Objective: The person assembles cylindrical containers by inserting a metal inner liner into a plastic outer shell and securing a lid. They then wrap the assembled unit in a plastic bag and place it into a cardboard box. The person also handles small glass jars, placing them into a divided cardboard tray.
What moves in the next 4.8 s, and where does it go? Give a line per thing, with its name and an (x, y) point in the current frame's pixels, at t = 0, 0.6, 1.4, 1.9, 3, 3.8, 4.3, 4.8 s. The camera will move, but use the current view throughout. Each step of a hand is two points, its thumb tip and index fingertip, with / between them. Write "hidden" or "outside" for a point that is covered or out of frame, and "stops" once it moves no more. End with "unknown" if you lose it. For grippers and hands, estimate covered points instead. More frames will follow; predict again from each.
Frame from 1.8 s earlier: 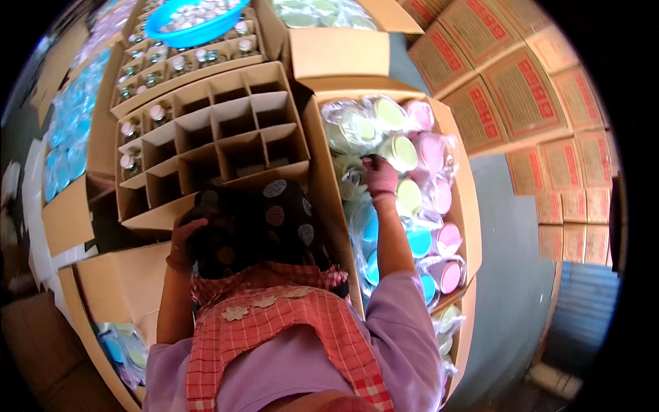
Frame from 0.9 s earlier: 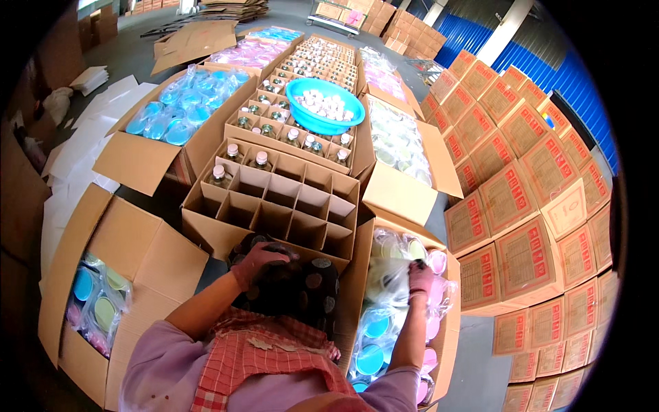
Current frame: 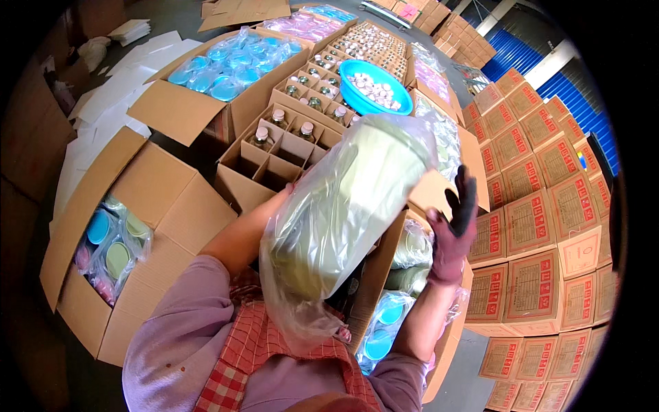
green plastic thermos shell: (345, 211) (326, 232) (294, 228) (285, 205) (301, 223) (301, 223) (301, 223) (305, 233)
green round screw lid: (396, 132) (365, 167) (312, 158) (292, 136) (290, 109) (269, 99) (261, 112) (309, 104)
shiny silver inner liner: (306, 133) (306, 133) (306, 133) (306, 133) (293, 138) (321, 99) (354, 121) (324, 169)
clear plastic bag: (335, 227) (428, 197) (415, 241) stops
left hand: (345, 152)/(370, 160) (313, 202)/(314, 174) (286, 179)/(300, 183) (208, 109)/(260, 93) (291, 114)/(280, 100) (302, 107)/(306, 99) (309, 124)/(314, 118) (298, 103)/(318, 101)
right hand: (428, 206)/(469, 173) (488, 247)/(493, 242) (307, 162)/(309, 154) (332, 144)/(327, 131) (294, 142)/(303, 126) (322, 125)/(315, 94) (395, 109)/(404, 86) (344, 173)/(335, 158)

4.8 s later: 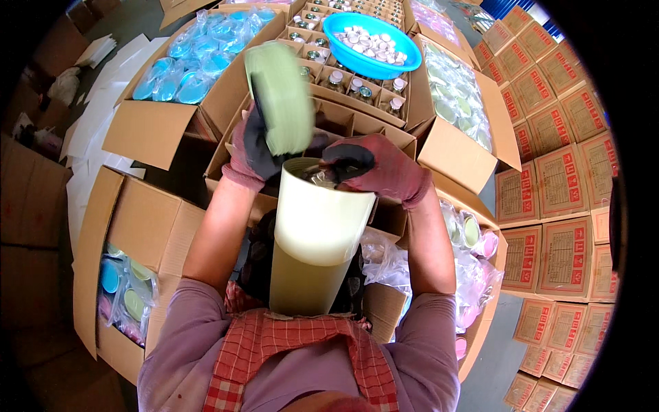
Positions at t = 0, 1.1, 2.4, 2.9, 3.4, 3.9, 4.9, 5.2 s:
green plastic thermos shell: (316, 242) (318, 248) (322, 245) (323, 235) (325, 231) (328, 237) (334, 246) (326, 274)
green round screw lid: (280, 98) (350, 174) (359, 169) (349, 167) (341, 165) (354, 166) (358, 179) (350, 237)
left hand: (263, 102)/(293, 88) (340, 193)/(343, 165) (355, 187)/(360, 158) (346, 187)/(348, 161) (321, 175)/(326, 157) (345, 181)/(344, 158) (343, 171)/(360, 177) (364, 199)/(384, 209)
right hand: (346, 185)/(331, 164) (368, 145)/(358, 151) (404, 151)/(372, 127) (404, 158)/(377, 129) (409, 173)/(386, 132) (421, 158)/(385, 126) (393, 182)/(368, 171) (365, 247)/(351, 209)

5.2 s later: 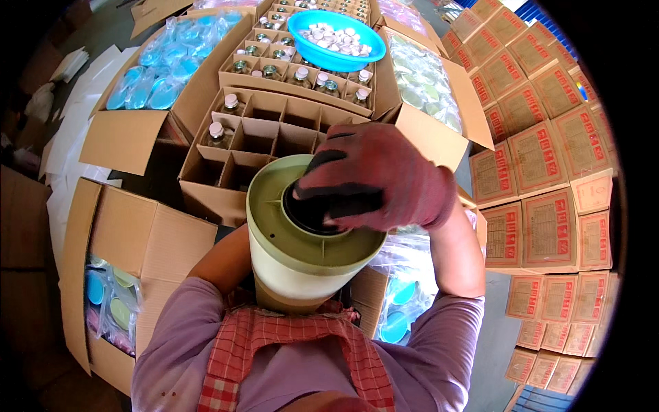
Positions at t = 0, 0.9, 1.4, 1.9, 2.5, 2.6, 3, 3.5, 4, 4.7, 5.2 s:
green plastic thermos shell: (304, 263) (338, 245) (339, 247) (330, 261) (316, 258) (313, 259) (320, 253) (302, 231) (298, 229) (312, 216) (312, 216)
green round screw lid: (314, 211) (395, 203) (384, 213) (361, 228) (341, 214) (333, 235) (350, 218) (326, 163) (318, 161) (339, 131) (339, 131)
clear plastic bag: (407, 252) (407, 252) (407, 252) (407, 252) (407, 252) (407, 252) (407, 252) (407, 252) (394, 233) (352, 153) (349, 173)
left hand: (330, 181)/(351, 191) (335, 198)/(337, 201) (345, 197)/(352, 207) (342, 196)/(356, 204) (335, 194)/(347, 200) (340, 199)/(352, 207) (324, 188)/(336, 192) (265, 188)/(274, 192) (264, 194)/(272, 183) (256, 157)/(254, 138) (256, 194)/(262, 189)
right hand: (330, 220)/(312, 185) (386, 198)/(393, 187) (390, 222)/(392, 193) (377, 241)/(364, 208) (367, 242)/(354, 210) (358, 254)/(336, 223) (359, 227)/(364, 193) (395, 172)/(397, 159) (373, 181)/(373, 176) (412, 221)/(405, 202) (359, 241)/(361, 221)

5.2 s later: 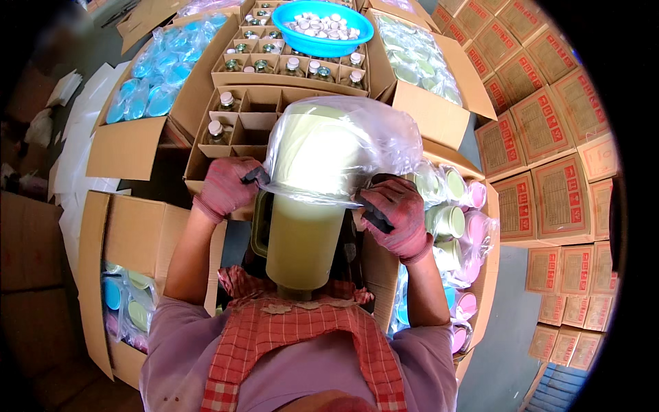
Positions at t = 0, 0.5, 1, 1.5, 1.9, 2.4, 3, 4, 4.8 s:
clear plastic bag: (340, 149) (327, 151) (215, 153) (239, 128) (256, 86) (250, 141) (313, 150) (321, 79) (323, 176)
left hand: (257, 183)/(262, 178) (257, 189)/(262, 179) (256, 300)/(272, 278) (169, 149)/(186, 138) (237, 92)/(244, 94) (247, 122)/(248, 127) (251, 201)/(256, 192) (262, 71)/(265, 71) (246, 253)/(253, 244)
right hand: (362, 219)/(361, 198) (350, 242)/(342, 229) (269, 241)/(257, 228) (375, 97)/(372, 74) (325, 58)/(336, 23) (350, 118)/(347, 115) (356, 241)/(351, 229) (377, 113)/(388, 104) (355, 272)/(348, 258)

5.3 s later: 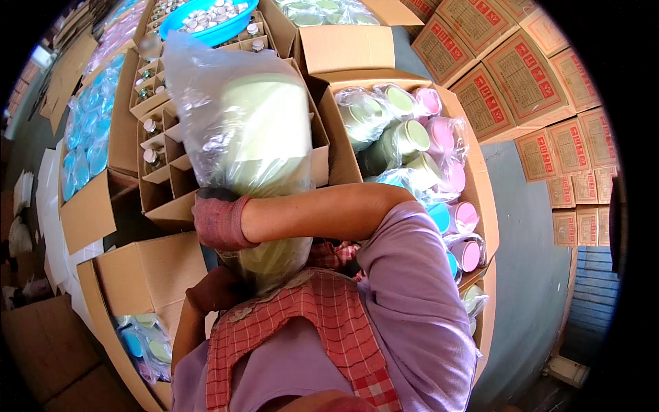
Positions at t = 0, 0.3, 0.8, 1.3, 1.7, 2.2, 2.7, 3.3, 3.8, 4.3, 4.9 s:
green plastic thermos shell: (266, 175) (315, 170) (406, 137) (408, 148) (379, 151) (372, 155) stops
clear plastic bag: (247, 149) (316, 171) (421, 132) (421, 146) (382, 148) (370, 156) stops
green plastic thermos shell: (398, 102) (398, 102) (398, 102) (398, 102) (398, 102) (398, 102) (392, 96) (386, 103) (353, 68) (258, 154) (236, 176)
green round screw lid: hidden hidden hidden hidden hidden hidden hidden hidden hidden (214, 55) (222, 76)
clear plastic bag: (395, 99) (395, 99) (395, 99) (395, 99) (395, 99) (395, 99) (389, 93) (386, 98) (375, 63) (260, 160) (236, 156)
left hand: (247, 296)/(248, 288) (218, 288)/(226, 255) (216, 212)/(233, 189) (202, 206)/(224, 186) (201, 200)/(223, 185) (198, 200)/(216, 187) (194, 203)/(210, 190) (191, 201)/(211, 190) (253, 145)/(278, 142) (234, 152)/(237, 151) (218, 179)/(214, 145)
right hand: (226, 235)/(226, 229) (301, 157)/(289, 147) (454, 140)/(447, 127) (448, 156)/(440, 145) (408, 170)/(413, 159) (366, 145)/(377, 136) (375, 111)/(383, 101) (379, 88)/(375, 91) outside (247, 302)/(246, 300) (260, 72)/(262, 52)

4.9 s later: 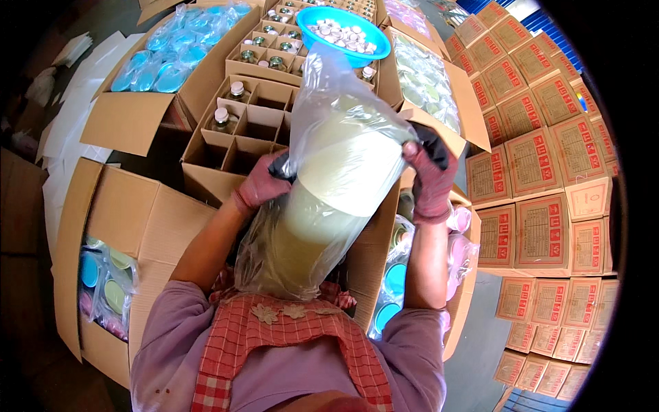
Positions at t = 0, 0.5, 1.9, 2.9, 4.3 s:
green plastic thermos shell: (324, 201) (324, 192) (264, 167) (203, 162) (203, 162)
green round screw lid: (366, 115) (364, 102) (271, 95) (187, 89) (168, 90)
clear plastic bag: (321, 180) (475, 130) (334, 153) stops
shiny silver inner liner: (221, 121) (221, 121) hidden (224, 117) (277, 35)
left hand: (291, 187)/(306, 156) (283, 152)/(291, 153) (178, 87)/(231, 56) (182, 99)/(179, 79) (207, 65)/(221, 52)
right hand: (406, 145)/(412, 127) (602, 167)/(599, 143) (314, 104)/(316, 91) (213, 128)/(214, 110) (336, 14)/outside

